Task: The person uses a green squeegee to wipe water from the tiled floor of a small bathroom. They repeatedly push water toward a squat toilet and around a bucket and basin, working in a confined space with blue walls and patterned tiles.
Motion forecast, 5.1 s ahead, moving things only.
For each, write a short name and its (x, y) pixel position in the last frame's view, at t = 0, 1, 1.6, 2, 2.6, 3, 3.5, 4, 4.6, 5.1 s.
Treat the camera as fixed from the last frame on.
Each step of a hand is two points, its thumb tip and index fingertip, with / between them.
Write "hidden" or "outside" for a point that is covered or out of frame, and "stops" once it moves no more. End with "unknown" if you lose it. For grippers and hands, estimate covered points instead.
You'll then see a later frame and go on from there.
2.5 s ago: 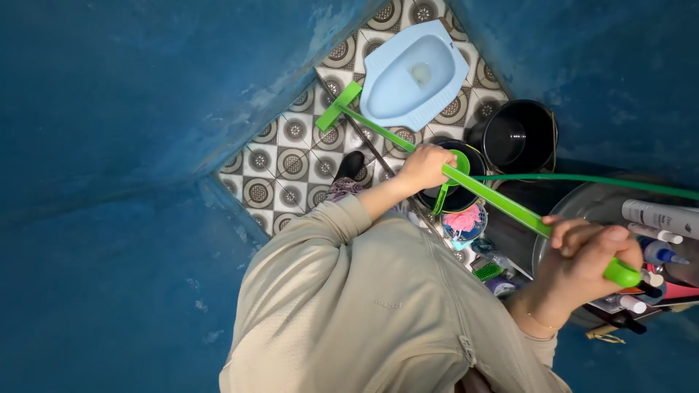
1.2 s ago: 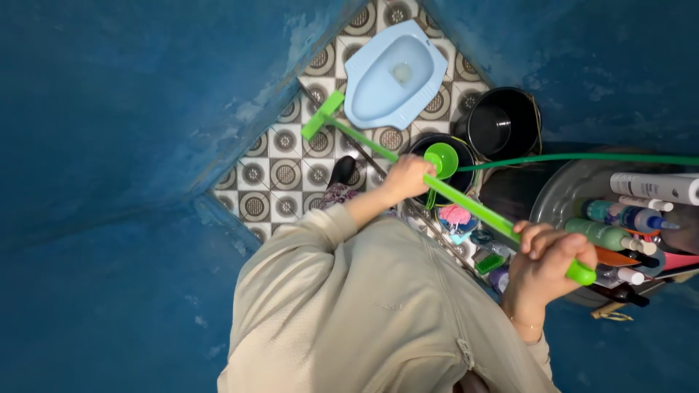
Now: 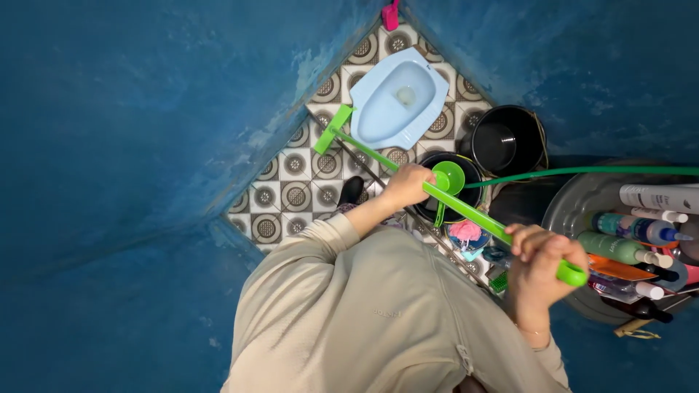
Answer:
green long-handled squeegee: (446, 199) (454, 183) (468, 172) (489, 164) (471, 180) (463, 181) (486, 161) (490, 166) (468, 179) (458, 156)
left hand: (432, 182)/(429, 188) (433, 168)/(431, 171) (452, 154)/(449, 161) (476, 148)/(471, 151) (444, 168)/(446, 170) (435, 168)/(436, 170) (473, 143)/(469, 149) (470, 153)/(471, 157) (443, 161)/(439, 168) (443, 144)/(440, 145)
right hand: (559, 239)/(544, 254) (587, 227)/(570, 236) (605, 240)/(572, 243) (594, 232)/(566, 235) (617, 225)/(581, 243) (606, 219)/(574, 237) (604, 232)/(571, 237) (633, 236)/(604, 241) (615, 222)/(583, 235) (562, 215)/(546, 224)

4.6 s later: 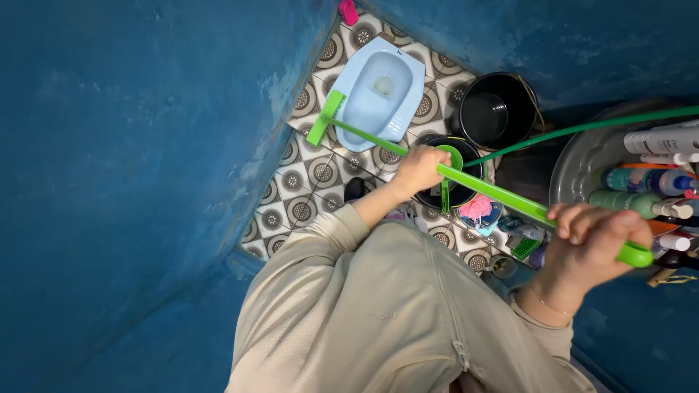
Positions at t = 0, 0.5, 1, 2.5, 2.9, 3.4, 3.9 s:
green long-handled squeegee: (470, 181) (457, 157) (457, 169) (424, 215) (425, 182) (451, 191) (471, 215)
left hand: (445, 162)/(443, 170) (444, 144)/(441, 145) (436, 157)/(437, 159) (406, 190)/(395, 197) (415, 164)/(405, 165) (440, 177)/(435, 178) (455, 200)/(452, 202)
right hand: (630, 217)/(598, 232) (573, 211)/(558, 222) (570, 227)/(547, 241) (513, 285)/(498, 295) (488, 240)/(472, 261) (508, 269)/(485, 282) (534, 308)/(511, 314)

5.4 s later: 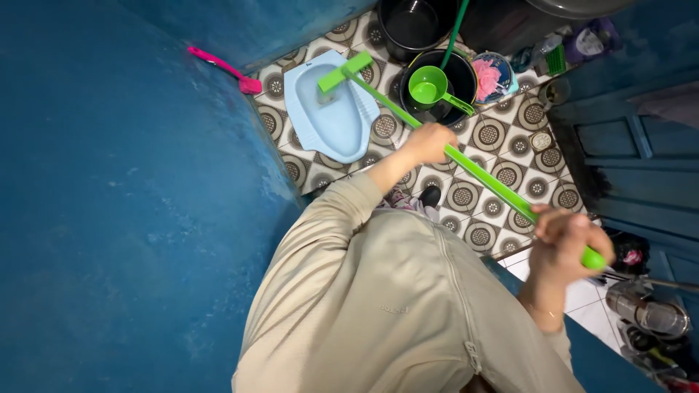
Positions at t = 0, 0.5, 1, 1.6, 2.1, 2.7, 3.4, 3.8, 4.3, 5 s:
green long-handled squeegee: (465, 163) (493, 214) (433, 152) (456, 197) (428, 154) (452, 181) (463, 190) (444, 175) (418, 139) (437, 162)
left hand: (444, 149)/(452, 149) (465, 199)/(474, 200) (419, 143)/(423, 146) (445, 187)/(440, 191) (420, 148)/(419, 150) (440, 170)/(434, 170) (440, 182)/(440, 181) (423, 165)/(425, 164) (411, 131)/(405, 131) (425, 155)/(425, 157)
right hand: (580, 219)/(564, 243) (644, 294)/(606, 320) (503, 206)/(492, 225) (536, 280)/(532, 290) (483, 215)/(481, 238) (517, 226)/(507, 257) (559, 246)/(543, 270) (527, 229)/(510, 254) (470, 179)/(463, 207) (502, 221)/(512, 250)

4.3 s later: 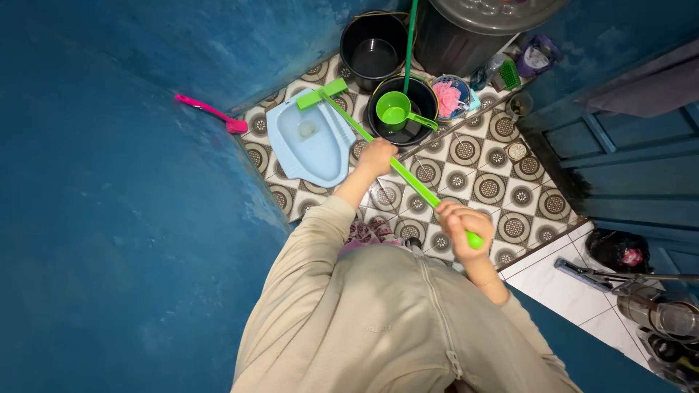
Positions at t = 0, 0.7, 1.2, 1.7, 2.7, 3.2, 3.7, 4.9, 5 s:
green long-handled squeegee: (402, 170) (421, 194) (379, 150) (428, 205) (429, 218) (386, 161) (445, 212) (368, 151) (360, 153)
left hand: (397, 158)/(391, 158) (413, 182)/(413, 184) (381, 137)/(377, 139) (414, 194)/(418, 193) (417, 198)/(414, 200) (385, 145)/(381, 146) (429, 196)/(428, 196) (372, 134)/(368, 137) (362, 140)/(359, 141)
right hand: (452, 214)/(451, 240) (485, 259)/(501, 286) (423, 197)/(427, 220) (510, 270)/(524, 301) (514, 303)/(503, 294) (428, 211)/(435, 234) (546, 284)/(543, 310) (419, 189)/(423, 214) (417, 184)/(422, 209)

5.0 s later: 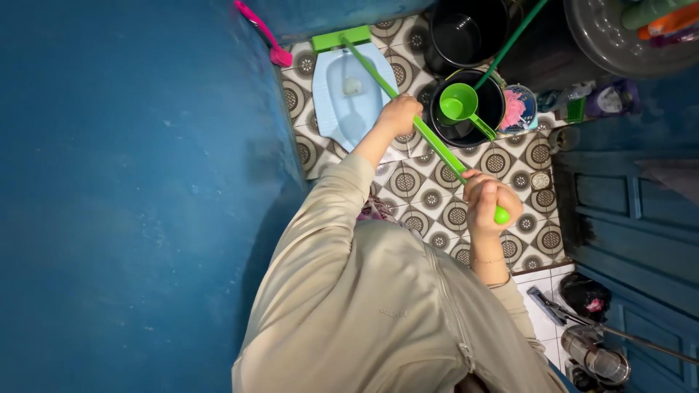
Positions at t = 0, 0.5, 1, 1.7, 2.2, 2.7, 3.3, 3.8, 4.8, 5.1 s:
green long-handled squeegee: (424, 129) (407, 127) (451, 124) (437, 122) (443, 132) (458, 157) (464, 217) (477, 276) (480, 277) (468, 272)
left hand: (418, 118)/(414, 118) (391, 117)/(397, 119) (438, 119)/(442, 114) (422, 112)/(426, 112) (428, 118)/(431, 120) (440, 149)/(446, 146) (443, 203)/(441, 201) (450, 251)/(448, 251) (456, 249)/(455, 245) (442, 244)/(444, 242)
right hand: (492, 183)/(478, 209) (477, 170)/(470, 201) (523, 183)/(508, 215) (517, 172)/(500, 204) (521, 189)/(503, 220) (538, 238)/(504, 253) (561, 328)/(522, 337) outside outside (593, 388)/outside

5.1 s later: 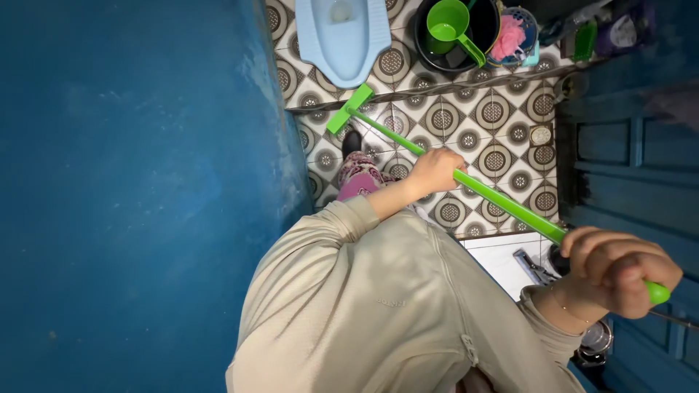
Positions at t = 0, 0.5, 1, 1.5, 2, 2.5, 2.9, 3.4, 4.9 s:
green long-handled squeegee: (487, 192) (420, 165) (437, 171) (423, 165) (422, 131) (449, 139) (434, 127) (419, 102) (408, 109)
left hand: (456, 176)/(459, 174) (407, 147)/(400, 150) (414, 165)/(410, 167) (398, 160)/(401, 159) (398, 131)/(405, 125) (426, 135)/(427, 137) (413, 126)/(416, 121) (398, 102)/(404, 102) (395, 107)/(398, 107)
right hand: (626, 273)/(617, 293) (520, 227)/(521, 240) (554, 212)/(542, 241) (530, 199)/(518, 228) (540, 145)/(532, 176) (603, 152)/(589, 184) (567, 135)/(566, 165) (536, 95)/(533, 132) (520, 103)/(520, 142)

